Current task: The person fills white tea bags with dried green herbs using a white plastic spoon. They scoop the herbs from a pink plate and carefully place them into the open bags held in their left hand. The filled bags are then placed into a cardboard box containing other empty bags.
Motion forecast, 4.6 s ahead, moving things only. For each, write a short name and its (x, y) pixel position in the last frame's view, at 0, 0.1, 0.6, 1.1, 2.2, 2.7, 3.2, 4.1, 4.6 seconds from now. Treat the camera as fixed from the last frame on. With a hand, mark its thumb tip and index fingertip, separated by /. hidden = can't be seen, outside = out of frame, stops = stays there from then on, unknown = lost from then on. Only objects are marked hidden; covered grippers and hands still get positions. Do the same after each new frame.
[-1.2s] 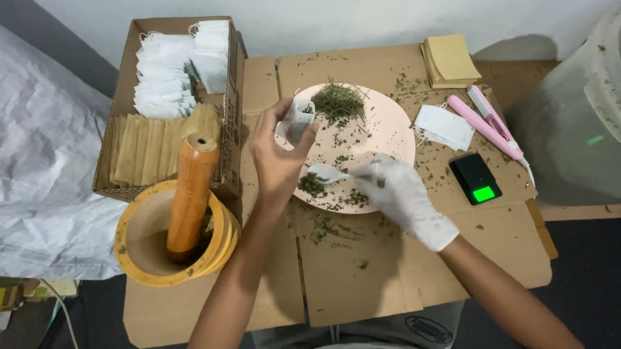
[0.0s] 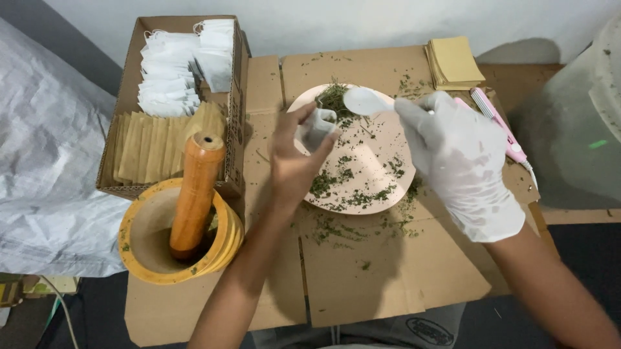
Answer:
white tea bag: (317, 130) (308, 122) (299, 117) (292, 115) (296, 118) (310, 122) (323, 133) (289, 115) (293, 115)
white plastic spoon: (371, 103) (367, 127) (358, 137) (344, 157) (337, 169) (370, 125) (352, 113) (328, 170) (320, 149)
left hand: (337, 135)/(315, 107) (326, 131)/(304, 103) (318, 123)/(291, 97) (311, 118)/(284, 94) (315, 121)/(289, 96) (328, 129)/(308, 100) (344, 140)/(327, 109) (308, 119)/(279, 95) (312, 119)/(284, 92)
right hand: (408, 104)/(402, 102) (396, 133)/(385, 117) (383, 144)/(388, 143) (366, 143)/(362, 144) (364, 161)/(348, 164) (402, 120)/(400, 116) (386, 110)/(382, 101) (359, 169)/(352, 176) (346, 131)/(333, 135)

